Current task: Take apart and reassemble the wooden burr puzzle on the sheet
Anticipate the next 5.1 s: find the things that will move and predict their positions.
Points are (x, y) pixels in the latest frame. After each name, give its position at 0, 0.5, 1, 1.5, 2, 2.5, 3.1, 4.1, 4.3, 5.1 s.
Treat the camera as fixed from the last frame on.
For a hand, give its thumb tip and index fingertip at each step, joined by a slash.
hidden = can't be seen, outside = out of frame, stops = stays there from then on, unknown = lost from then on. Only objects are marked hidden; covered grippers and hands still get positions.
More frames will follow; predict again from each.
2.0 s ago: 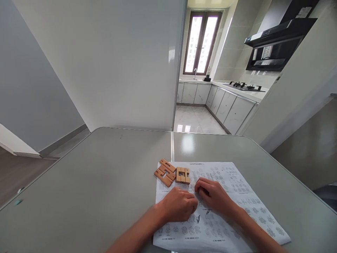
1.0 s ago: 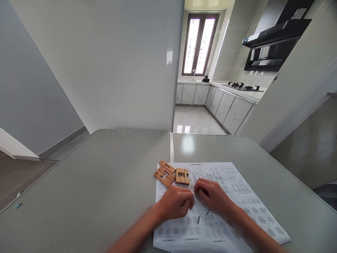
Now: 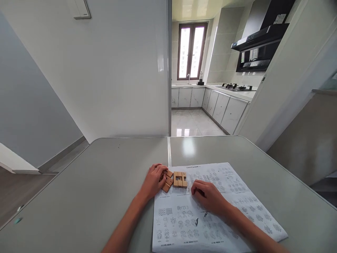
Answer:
flat wooden plank with slot: (167, 172) (166, 172) (165, 172) (164, 174) (164, 174) (164, 172) (164, 176) (189, 187) (191, 184) (193, 181)
left hand: (164, 175)/(169, 172) (161, 176)/(168, 171) (160, 176)/(167, 170) (161, 175)/(164, 174) (161, 175)/(165, 174) (160, 174)/(165, 173) (160, 169)/(164, 166) (186, 191)/(190, 185) (185, 188)/(188, 185) (161, 170)/(162, 172)
right hand: (197, 190)/(195, 196) (197, 191)/(195, 197) (197, 190)/(195, 197) (197, 191)/(195, 197) (196, 191)/(195, 197) (196, 190)/(195, 197) (196, 191)/(195, 197) (192, 191)/(200, 199) (195, 186)/(202, 195) (194, 183)/(195, 187)

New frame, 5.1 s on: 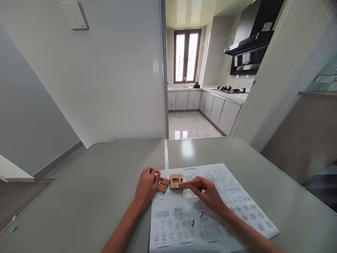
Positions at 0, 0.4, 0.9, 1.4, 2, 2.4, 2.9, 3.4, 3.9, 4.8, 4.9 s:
flat wooden plank with slot: (189, 183) (188, 184) (188, 184) (189, 183) (189, 172) (188, 172) (188, 175) (188, 176) (188, 178) stops
flat wooden plank with notched slot: (163, 181) (162, 181) (161, 180) (155, 170) (176, 174) (182, 180) stops
left hand: (159, 173)/(160, 175) (159, 173)/(159, 176) (160, 173)/(158, 178) (150, 166)/(152, 173) (173, 178)/(176, 180) (180, 182)/(182, 185) (179, 182)/(180, 186) (182, 184)/(182, 188) (183, 185)/(183, 188) (184, 187)/(187, 192) (184, 187)/(187, 192)
right hand: (190, 185)/(191, 189) (190, 185)/(191, 189) (189, 185)/(190, 189) (190, 182)/(192, 188) (196, 175)/(188, 173) (194, 179)/(186, 172) (193, 182)/(186, 172) (195, 180)/(187, 174) (194, 180)/(185, 172) (191, 183)/(190, 192) (191, 182)/(190, 192)

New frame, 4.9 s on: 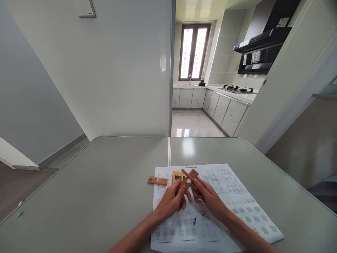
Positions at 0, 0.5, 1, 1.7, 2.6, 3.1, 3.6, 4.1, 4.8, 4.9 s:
flat wooden plank with slot: (189, 176) (205, 166) (201, 168) (199, 168) (194, 171) (190, 176) stops
flat wooden plank with notched slot: (190, 178) (193, 187) (187, 196) stops
flat wooden plank with notched slot: (157, 181) (157, 181) (157, 181) (164, 178) (194, 177) (197, 181) (195, 182) (199, 180) stops
left hand: (187, 184)/(190, 189) (188, 190)/(184, 199) (186, 197)/(173, 202) (164, 174)/(156, 178) (183, 181)/(184, 188) (187, 185)/(188, 190) (187, 185)/(185, 192) stops
right hand: (195, 180)/(193, 190) (209, 167)/(200, 167) (207, 169)/(197, 170) (205, 170)/(195, 172) (198, 175)/(193, 181) (195, 184)/(187, 169) (195, 187)/(189, 170) stops

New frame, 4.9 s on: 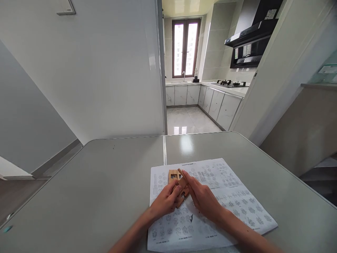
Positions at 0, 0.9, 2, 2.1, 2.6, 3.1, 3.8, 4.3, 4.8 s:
flat wooden plank with slot: (184, 176) hidden (180, 180) (179, 181) (180, 180) (184, 175) (167, 169) (172, 175) (179, 186)
flat wooden plank with notched slot: (182, 197) (182, 197) (182, 197) (182, 197) (182, 197) (182, 197) (181, 199) (186, 197) (201, 176)
flat wooden plank with notched slot: (181, 183) (183, 182) (184, 181) (184, 181) (184, 180) (190, 177) (169, 167) (175, 173) (184, 185)
left hand: (184, 184)/(179, 192) (185, 184)/(183, 190) (186, 184)/(182, 193) (186, 184)/(182, 194) (185, 184)/(184, 192) (177, 178)/(179, 177) (167, 169)/(167, 178) (169, 174)/(169, 181) (177, 181)/(176, 190)

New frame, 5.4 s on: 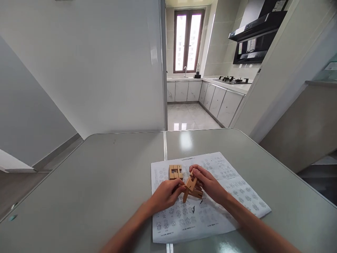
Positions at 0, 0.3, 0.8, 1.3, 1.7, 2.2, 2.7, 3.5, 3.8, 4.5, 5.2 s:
flat wooden plank with slot: (186, 193) (186, 195) (190, 193) (191, 189) (191, 193) (191, 191) (181, 194) (206, 153) (223, 149) (222, 156) (227, 160)
flat wooden plank with notched slot: (192, 181) (191, 185) (192, 190) (191, 192) (189, 195) (188, 195) (190, 200) (206, 155) (222, 151) (222, 155) (226, 160)
flat wooden plank with notched slot: (193, 192) (194, 193) (197, 196) (197, 195) (196, 193) (195, 193) (179, 184) (205, 153) (223, 149) (222, 156) (227, 161)
left hand: (184, 187)/(185, 192) (184, 189)/(187, 191) (184, 192)/(188, 193) (184, 192)/(187, 194) (183, 192)/(186, 191) (183, 188)/(184, 192) (180, 179)/(178, 189) (160, 165)/(157, 172) (159, 165)/(157, 171) (160, 165)/(160, 170) (172, 174)/(171, 180)
right hand: (194, 169)/(191, 174) (191, 173)/(188, 177) (189, 178)/(188, 180) (188, 178)/(184, 183) (187, 182)/(185, 187) (187, 181)/(186, 187) (190, 188)/(191, 195) (203, 160)/(204, 164) (219, 153)/(218, 159) (219, 159)/(221, 166) (225, 179)/(224, 172)

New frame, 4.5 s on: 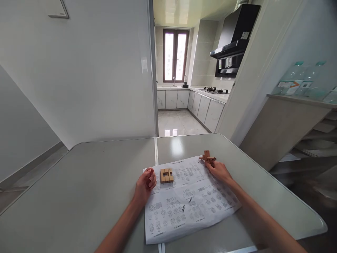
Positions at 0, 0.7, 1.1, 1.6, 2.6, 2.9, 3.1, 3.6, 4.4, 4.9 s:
left hand: (152, 170)/(152, 175) (163, 178)/(163, 184) (164, 179)/(162, 187) (163, 178)/(161, 187) (164, 178)/(162, 186) (164, 178)/(162, 186) (164, 178)/(162, 187) (164, 178)/(162, 186) (167, 184)/(166, 173) (172, 186)/(172, 170)
right hand: (205, 162)/(208, 169) (211, 180)/(211, 174) (210, 186)/(208, 181) (192, 199)/(188, 199) (191, 202)/(186, 205) stops

